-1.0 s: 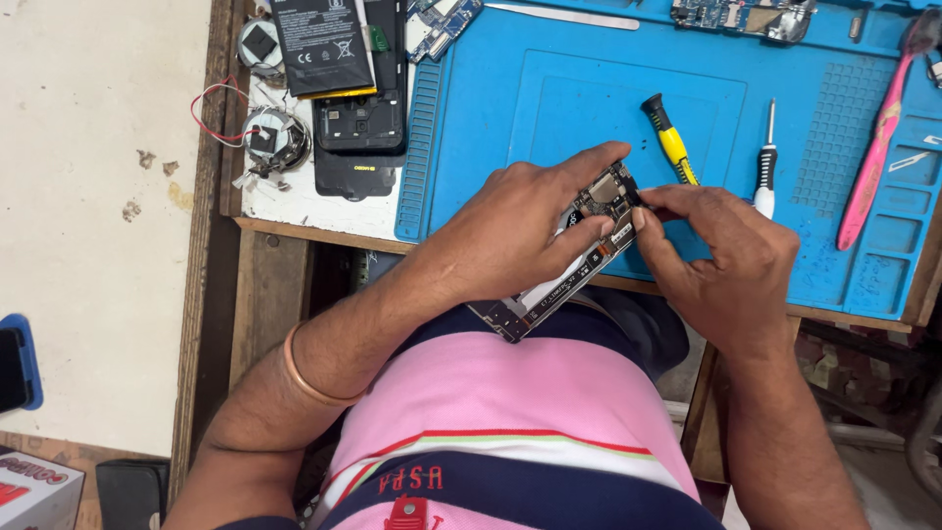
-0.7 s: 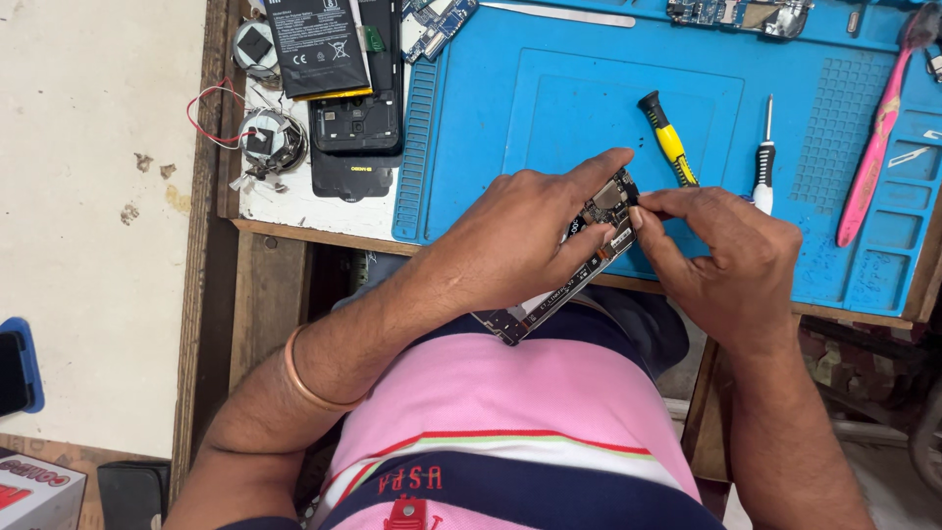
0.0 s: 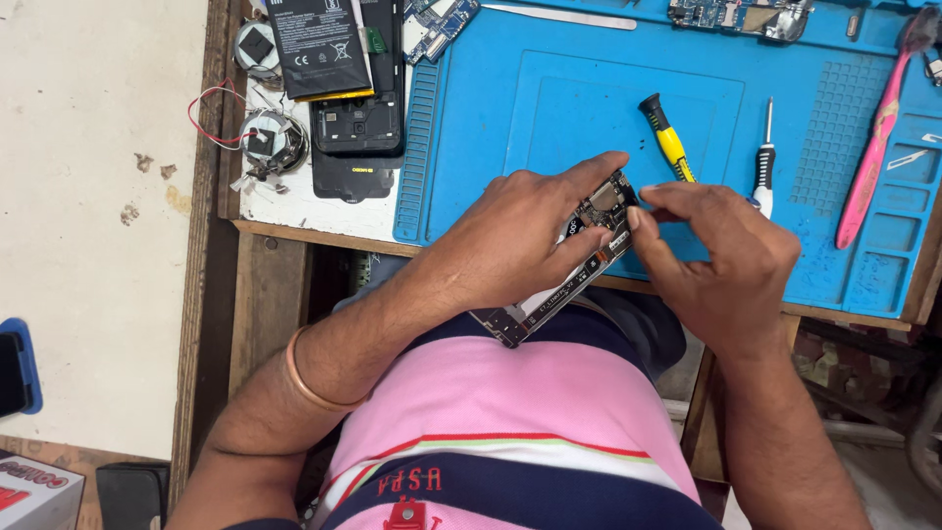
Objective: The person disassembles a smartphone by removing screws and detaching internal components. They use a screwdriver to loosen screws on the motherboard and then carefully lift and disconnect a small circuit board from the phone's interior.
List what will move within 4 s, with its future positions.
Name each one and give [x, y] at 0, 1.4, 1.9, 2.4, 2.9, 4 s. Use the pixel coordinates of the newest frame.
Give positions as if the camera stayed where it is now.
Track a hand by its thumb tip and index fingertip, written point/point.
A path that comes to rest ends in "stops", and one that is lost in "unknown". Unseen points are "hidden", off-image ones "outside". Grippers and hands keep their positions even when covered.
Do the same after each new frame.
opened smartphone with exposed motherboard: [559, 258] [565, 268] [567, 271] [549, 233] [551, 247] [575, 234]
left hand: [606, 238]/[618, 153] [609, 246]/[629, 182] [609, 245]/[634, 186] [593, 219]/[592, 179] [600, 243]/[613, 199] [612, 236]/[624, 197]
right hand: [636, 213]/[652, 195] [641, 213]/[644, 181] [643, 212]/[648, 187] [626, 177]/[632, 149] [645, 201]/[656, 178] [655, 198]/[679, 190]

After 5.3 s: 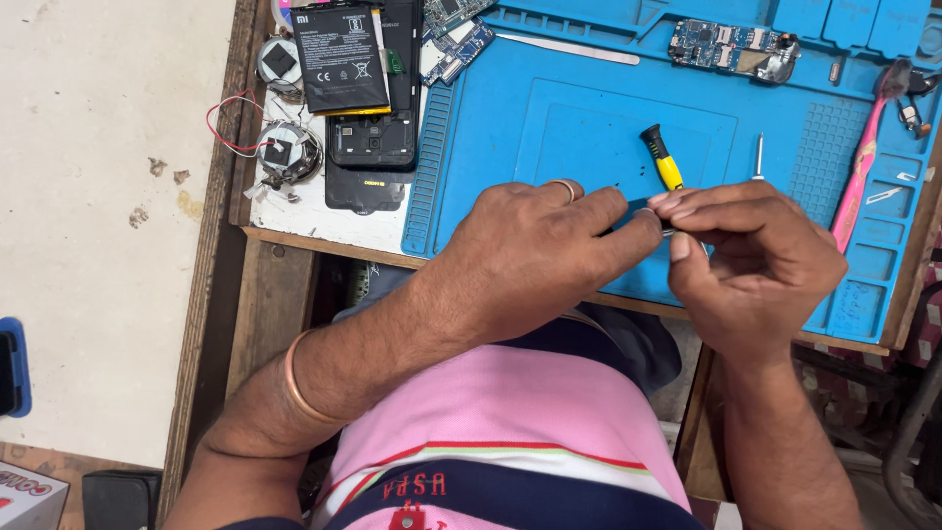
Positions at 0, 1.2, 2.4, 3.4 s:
opened smartphone with exposed motherboard: [601, 244] [558, 204] [542, 214] [533, 209]
left hand: [614, 246]/[632, 224] [591, 169]/[600, 139] [589, 203]/[601, 174] [576, 196]/[572, 127]
right hand: [672, 223]/[686, 211] [682, 191]/[678, 160] [692, 164]/[675, 165] [752, 159]/[734, 155]

